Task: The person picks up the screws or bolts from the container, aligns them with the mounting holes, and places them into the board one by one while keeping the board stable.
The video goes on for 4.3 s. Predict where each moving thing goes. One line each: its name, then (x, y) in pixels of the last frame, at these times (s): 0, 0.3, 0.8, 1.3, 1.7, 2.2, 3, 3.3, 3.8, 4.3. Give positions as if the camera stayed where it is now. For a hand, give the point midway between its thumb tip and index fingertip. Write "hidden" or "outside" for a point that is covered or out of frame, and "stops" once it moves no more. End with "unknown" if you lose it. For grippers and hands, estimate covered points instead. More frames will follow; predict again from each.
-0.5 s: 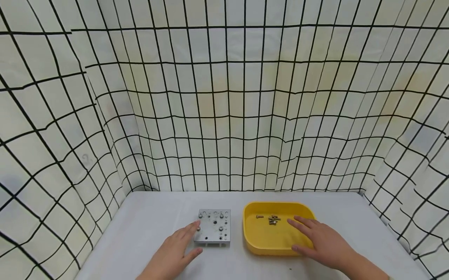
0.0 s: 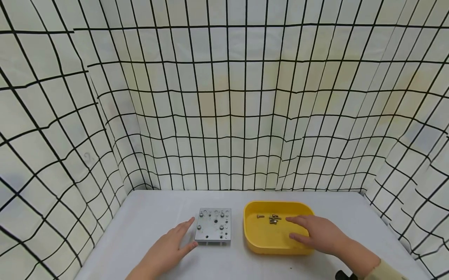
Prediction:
right hand: (278, 227) (279, 226) (277, 222) (271, 220) (270, 220) (268, 222) (266, 222) (265, 225) (265, 225) (268, 218)

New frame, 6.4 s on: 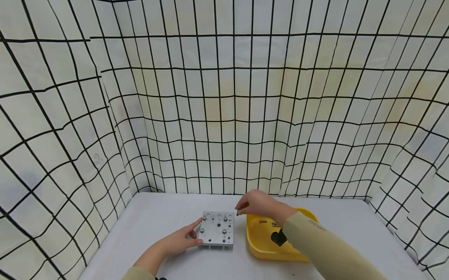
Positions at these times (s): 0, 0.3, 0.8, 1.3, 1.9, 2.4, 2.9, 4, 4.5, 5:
small silver screw: (237, 213) (230, 215) (221, 219) (218, 222) stops
right hand: (229, 212) (222, 213) (212, 218) (211, 221) (210, 223) (209, 224) (212, 219) (263, 214) (268, 221) (267, 225)

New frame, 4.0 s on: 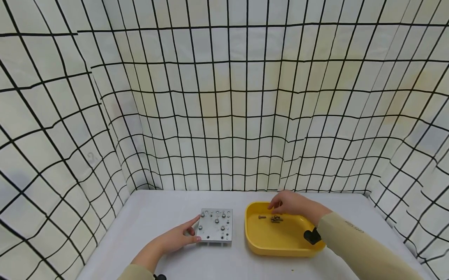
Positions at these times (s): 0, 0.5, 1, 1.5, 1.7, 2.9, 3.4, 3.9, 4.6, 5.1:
small silver screw: hidden hidden hidden hidden hidden hidden (278, 213) (271, 211) (230, 219) (214, 229)
right hand: (261, 211) (266, 218) (265, 221) (265, 222) (264, 222) (263, 219) (268, 211) (262, 209) (223, 218) (206, 225)

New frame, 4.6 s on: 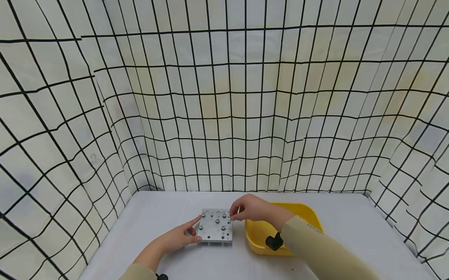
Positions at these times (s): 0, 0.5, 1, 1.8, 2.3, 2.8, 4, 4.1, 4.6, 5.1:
small silver screw: (230, 219) (215, 229) (209, 235) stops
right hand: (223, 218) (207, 225) (202, 232) (201, 233) (222, 214) (261, 208) (255, 217) stops

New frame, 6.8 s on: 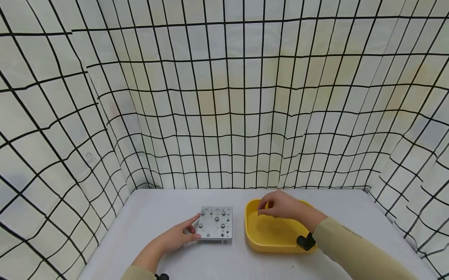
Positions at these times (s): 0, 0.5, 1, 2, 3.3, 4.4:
small silver screw: (259, 213) (237, 219) (222, 227) (221, 233) stops
right hand: (250, 213) (229, 216) (215, 224) (212, 234) (266, 209) (269, 217)

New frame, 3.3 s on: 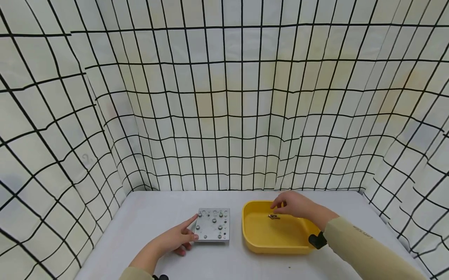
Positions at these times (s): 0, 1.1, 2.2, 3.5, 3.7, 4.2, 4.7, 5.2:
small silver screw: hidden hidden hidden (274, 214) (273, 214) (267, 213) (249, 212) (232, 221)
right hand: (263, 210) (266, 218) (267, 221) (265, 213) (264, 212) (257, 212) (240, 210) (224, 219)

